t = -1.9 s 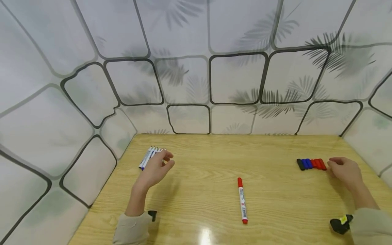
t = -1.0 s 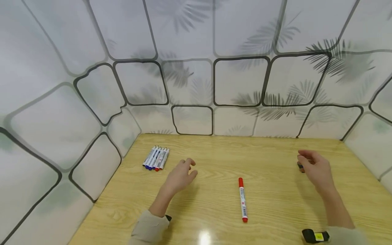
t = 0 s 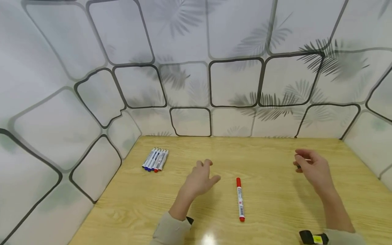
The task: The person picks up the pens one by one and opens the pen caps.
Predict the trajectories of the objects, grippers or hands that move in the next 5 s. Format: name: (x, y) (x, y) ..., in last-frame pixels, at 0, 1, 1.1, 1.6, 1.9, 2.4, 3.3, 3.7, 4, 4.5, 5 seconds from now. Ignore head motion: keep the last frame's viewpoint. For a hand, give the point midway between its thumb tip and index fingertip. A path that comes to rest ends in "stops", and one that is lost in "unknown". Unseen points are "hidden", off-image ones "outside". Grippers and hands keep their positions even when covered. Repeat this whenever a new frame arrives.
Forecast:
white marker body with red end: (241, 203) (241, 203) (241, 203) (235, 196) (231, 193) (229, 192) (231, 185) (232, 183) (232, 183) (233, 184) (235, 191)
red marker cap: (238, 182) (238, 182) (238, 182) (240, 184) (241, 187) (239, 188) (244, 184) (247, 183) (247, 185) (243, 185) (243, 191)
left hand: (215, 169) (249, 209) (248, 209) (237, 212) (227, 205) (221, 200) (221, 191) (221, 188) (222, 186) (230, 184) (231, 194)
right hand: (293, 153) (260, 176) (260, 176) (260, 177) (259, 179) (258, 179) (248, 180) (242, 181) (238, 184) (238, 189) (238, 195)

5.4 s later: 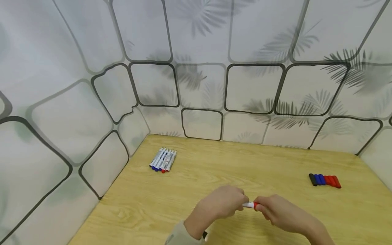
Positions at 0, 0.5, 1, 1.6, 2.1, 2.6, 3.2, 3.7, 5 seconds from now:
white marker body with red end: (246, 205) (245, 202) (203, 172) (207, 171) (208, 169) (203, 165) (194, 157) (187, 156) hidden
red marker cap: (257, 206) (254, 201) (276, 185) (269, 183) (269, 184) (268, 186) (267, 187) (268, 188) (270, 189)
left hand: (242, 209) (239, 207) (200, 181) (204, 178) (205, 177) (201, 171) (192, 163) (186, 160) (177, 157)
right hand: (253, 208) (251, 204) (274, 191) (264, 185) (263, 186) (262, 189) (261, 189) (262, 190) (264, 191)

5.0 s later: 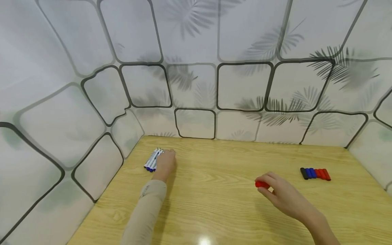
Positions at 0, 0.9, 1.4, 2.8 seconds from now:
red marker cap: (262, 184) (262, 184) (262, 184) (312, 173)
left hand: (171, 157) (171, 157) (175, 154) (192, 167)
right hand: (256, 187) (255, 186) (256, 185) (305, 174)

